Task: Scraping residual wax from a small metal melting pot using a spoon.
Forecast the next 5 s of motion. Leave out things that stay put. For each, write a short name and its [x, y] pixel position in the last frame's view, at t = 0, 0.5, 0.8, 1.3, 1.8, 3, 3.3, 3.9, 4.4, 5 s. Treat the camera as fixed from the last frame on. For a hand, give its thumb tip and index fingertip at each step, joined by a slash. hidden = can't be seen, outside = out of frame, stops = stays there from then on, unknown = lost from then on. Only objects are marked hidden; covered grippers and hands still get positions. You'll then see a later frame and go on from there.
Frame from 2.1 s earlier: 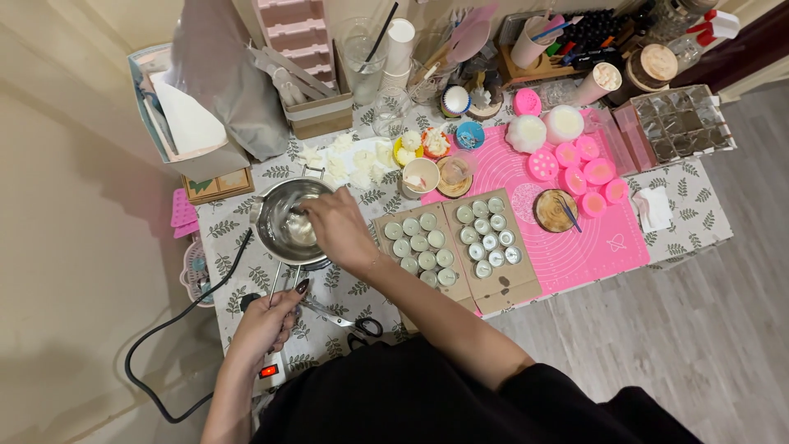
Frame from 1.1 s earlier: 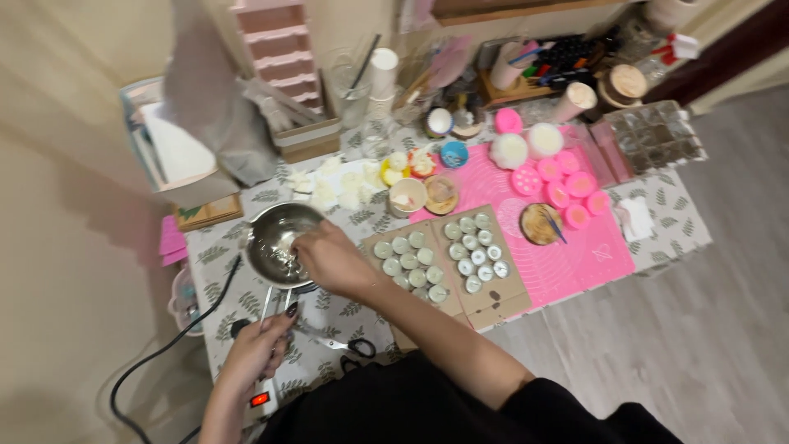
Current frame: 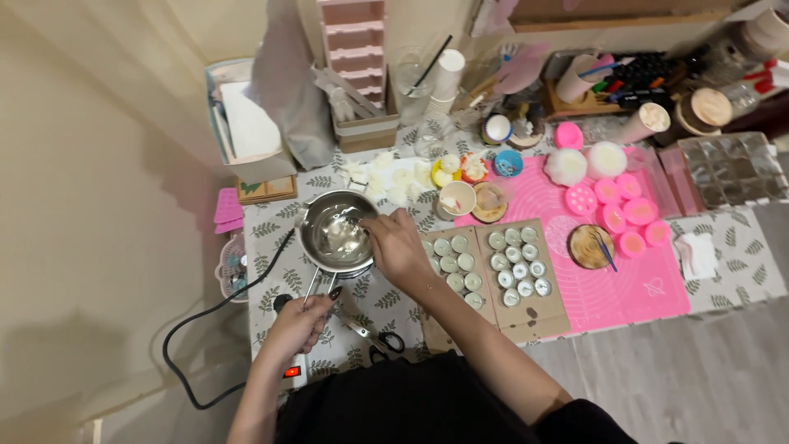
small metal spoon: [355, 222] [355, 244] [351, 222] [343, 242] [341, 213] [333, 240] [356, 229] [351, 241] [335, 225] [348, 220]
right hand: [372, 235]/[362, 224] [363, 242]/[359, 241] [363, 230]/[356, 220] [358, 244]/[348, 240] [361, 223]/[353, 211] [346, 249]/[337, 244] [374, 241]/[363, 230] [356, 247]/[349, 244] [347, 229]/[336, 223] [365, 222]/[357, 217]

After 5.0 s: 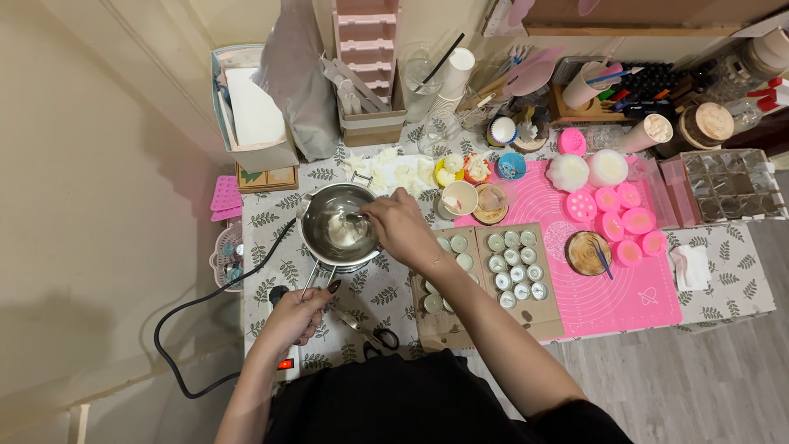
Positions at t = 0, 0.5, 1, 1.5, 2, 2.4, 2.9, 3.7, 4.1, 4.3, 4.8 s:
small metal spoon: [354, 217] [357, 233] [338, 228] [338, 218] [343, 219] [346, 219] [350, 219] [356, 230] [352, 211] [350, 226] [351, 216]
left hand: [328, 294]/[324, 308] [327, 295]/[320, 309] [326, 297]/[328, 306] [326, 293]/[325, 305] [336, 284]/[330, 300] [333, 285]/[329, 299] [336, 284]/[329, 302] [331, 294]/[335, 301] stops
right hand: [370, 220]/[362, 213] [367, 230]/[360, 228] [349, 228]/[339, 223] [351, 229]/[341, 214] [382, 226]/[375, 212] [372, 239]/[359, 229] [362, 221]/[352, 216] [365, 230]/[356, 228] [368, 220]/[359, 211] [360, 230]/[350, 224] [364, 223]/[356, 213]

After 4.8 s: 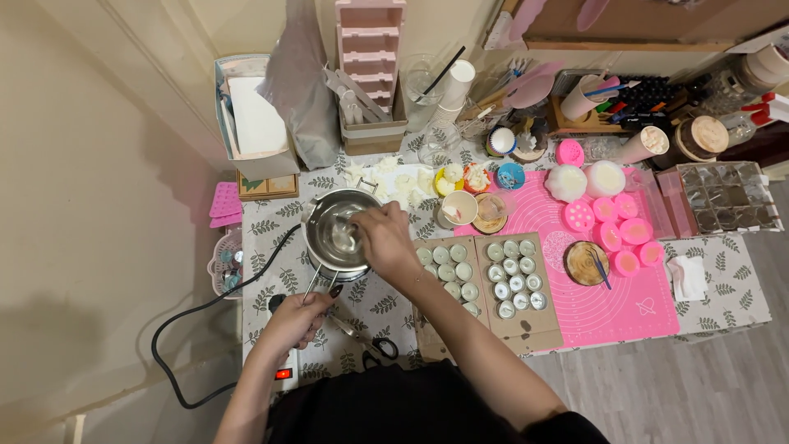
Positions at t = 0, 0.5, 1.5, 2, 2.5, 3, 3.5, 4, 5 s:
small metal spoon: [349, 222] [363, 222] [350, 233] [378, 227] [365, 232] [350, 242] [357, 241] [362, 242] [350, 250]
right hand: [362, 230]/[354, 219] [371, 228]/[369, 224] [360, 234]/[351, 229] [400, 224]/[391, 220] [387, 228]/[379, 222] [369, 240]/[362, 236] [373, 241]/[367, 236] [377, 244]/[372, 236] [361, 251]/[351, 245]

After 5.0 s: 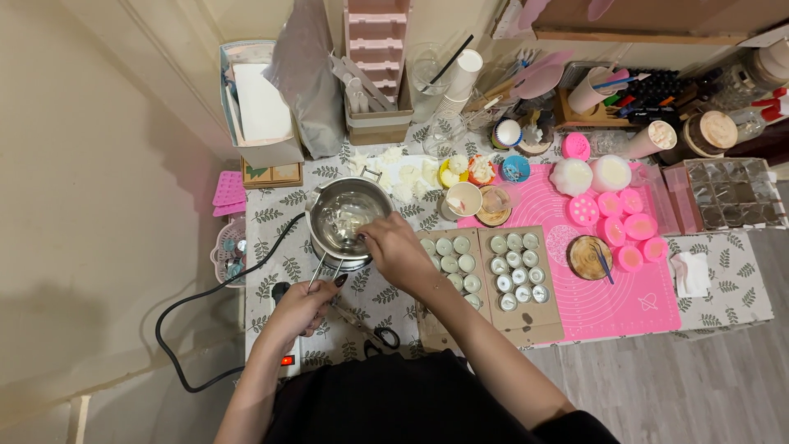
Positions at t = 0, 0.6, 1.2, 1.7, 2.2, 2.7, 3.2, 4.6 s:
small metal spoon: [357, 238] [345, 226] [352, 216] [366, 208] [370, 223] [352, 232] [377, 211] [360, 227]
right hand: [369, 239]/[359, 233] [366, 232]/[352, 226] [369, 221]/[357, 212] [375, 215]/[368, 207] [378, 226]/[373, 223] [367, 225]/[358, 219] [392, 220]/[381, 213] [369, 225]/[364, 224]

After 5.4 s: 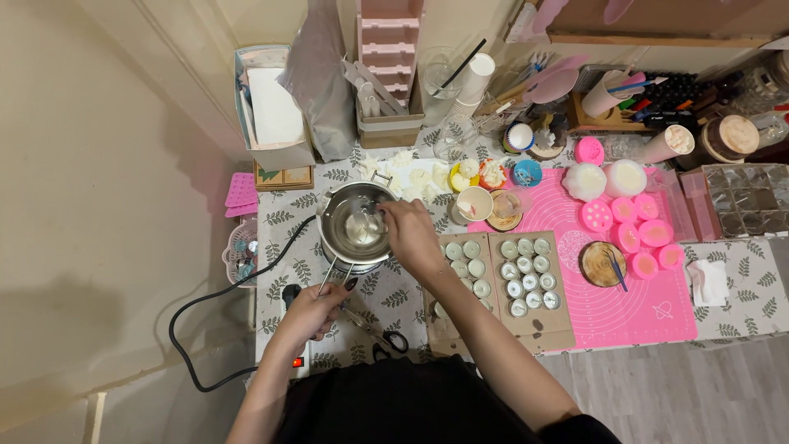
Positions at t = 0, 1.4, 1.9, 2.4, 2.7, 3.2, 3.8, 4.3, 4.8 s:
small metal spoon: [376, 207] [378, 204] [381, 227] [363, 224] [400, 220] [374, 233] [366, 217] [391, 225] [365, 234]
right hand: [391, 213]/[383, 206] [392, 209]/[386, 203] [396, 214]/[391, 215] [381, 215]/[376, 212] [410, 208]/[406, 209] [384, 230]/[378, 225] [384, 221]/[378, 213] [403, 221]/[398, 217] [375, 233]/[368, 229]

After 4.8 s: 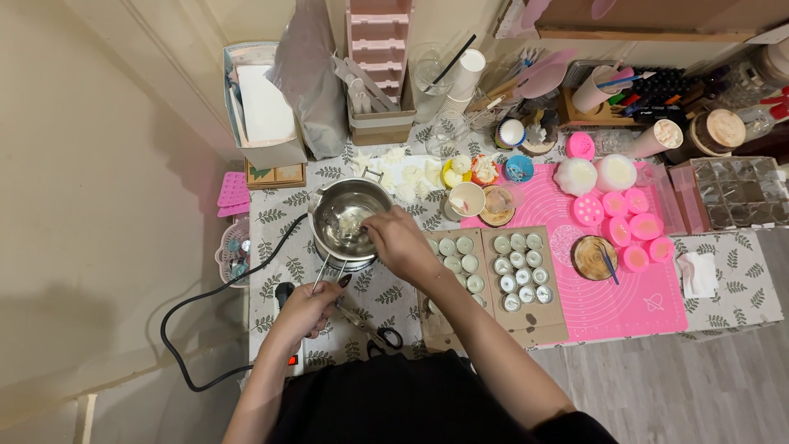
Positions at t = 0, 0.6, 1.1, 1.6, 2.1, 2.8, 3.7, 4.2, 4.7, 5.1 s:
small metal spoon: [360, 231] [352, 222] [377, 207] [378, 223] [352, 227] [351, 216] [358, 224] [383, 211] [373, 229] [369, 206]
right hand: [370, 230]/[363, 226] [366, 223]/[357, 218] [395, 210]/[390, 205] [390, 221]/[386, 222] [363, 227]/[355, 223] [364, 216]/[356, 212] [365, 219]/[362, 221] [395, 212]/[390, 209] [379, 231]/[373, 226] [378, 212]/[372, 205]

